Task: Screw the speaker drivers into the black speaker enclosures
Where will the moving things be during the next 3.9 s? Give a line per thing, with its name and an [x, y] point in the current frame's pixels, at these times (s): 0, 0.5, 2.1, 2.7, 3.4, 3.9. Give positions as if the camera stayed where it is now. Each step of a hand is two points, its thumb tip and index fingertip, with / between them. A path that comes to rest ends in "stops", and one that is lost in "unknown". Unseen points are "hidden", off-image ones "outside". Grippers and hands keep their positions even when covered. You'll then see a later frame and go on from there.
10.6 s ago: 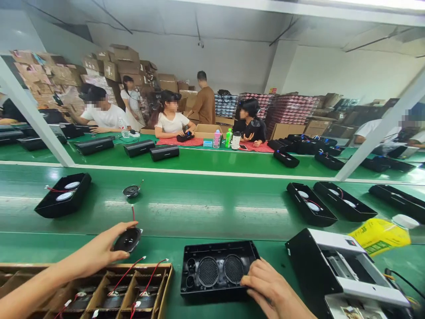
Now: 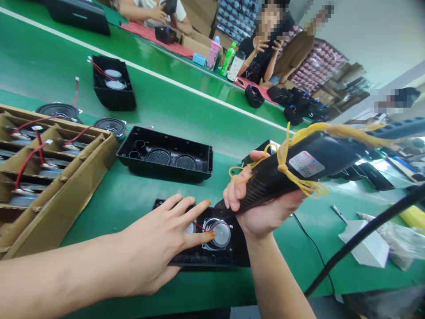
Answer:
black electric screwdriver: [292, 171] [288, 178] outside [343, 156] [279, 154] [265, 152]
left hand: [183, 266]/[216, 234] [183, 263]/[216, 236] [176, 224]/[187, 214] [184, 234]/[197, 216] [185, 237]/[193, 220] [187, 236]/[195, 217]
right hand: [320, 185]/[251, 155] [301, 196]/[239, 175] unknown

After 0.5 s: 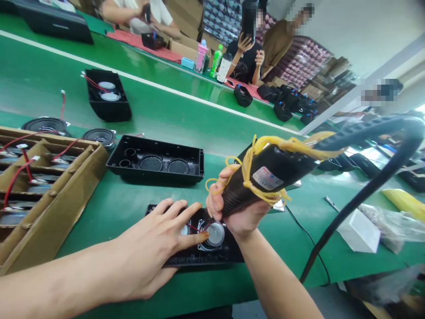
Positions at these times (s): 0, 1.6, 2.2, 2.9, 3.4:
black electric screwdriver: [262, 177] outside [303, 155] [254, 155] [241, 154]
black speaker enclosure: [196, 236] [190, 238] stops
left hand: [179, 266]/[210, 237] [170, 229]/[181, 218] [178, 238]/[189, 219] [180, 240]/[187, 223] [181, 240]/[188, 221]
right hand: [274, 194]/[221, 177] outside/[392, 161] [313, 176]/[250, 179] [265, 174]/[221, 173] [251, 179]/[213, 178]

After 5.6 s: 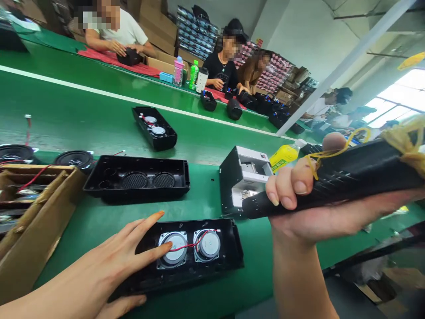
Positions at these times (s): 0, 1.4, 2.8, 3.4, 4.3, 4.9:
black electric screwdriver: [345, 175] [168, 175] [360, 171] [343, 169] [344, 243] [305, 236]
black speaker enclosure: [176, 255] [182, 255] [184, 250] [186, 249] [189, 251] [190, 248]
left hand: [134, 279]/[170, 245] [131, 291]/[175, 244] [166, 279]/[204, 242] [172, 267]/[210, 242] [178, 268]/[211, 243] [180, 270]/[211, 244]
right hand: outside/[335, 143] [174, 189]/[143, 180] [420, 180]/[325, 160] [376, 174]/[315, 154] outside/[341, 210] [352, 267]/[284, 211]

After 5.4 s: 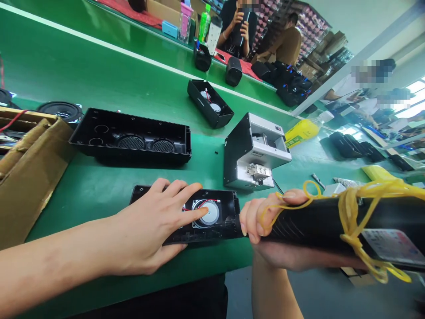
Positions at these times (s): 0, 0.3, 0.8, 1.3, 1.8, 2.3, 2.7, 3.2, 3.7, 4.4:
black electric screwdriver: [342, 226] [336, 230] outside [405, 142] outside [305, 224] [283, 222] [266, 276] [298, 267] [413, 136]
left hand: [184, 237]/[209, 212] [184, 238]/[208, 213] [185, 237]/[209, 213] [186, 236]/[211, 213] [174, 237]/[206, 209] [178, 240]/[204, 212] [179, 241]/[203, 212] [180, 244]/[204, 210] [180, 246]/[204, 213] [138, 231]/[173, 206]
right hand: [366, 240]/[290, 200] [364, 250]/[284, 205] unknown

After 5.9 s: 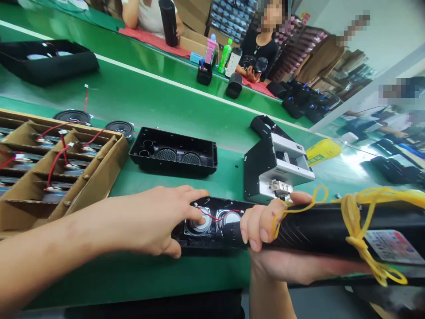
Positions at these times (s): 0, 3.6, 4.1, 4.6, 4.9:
black electric screwdriver: [335, 230] [414, 180] [402, 178] outside hidden
right hand: [392, 264]/[297, 197] outside/[382, 158] outside/[368, 158] unknown

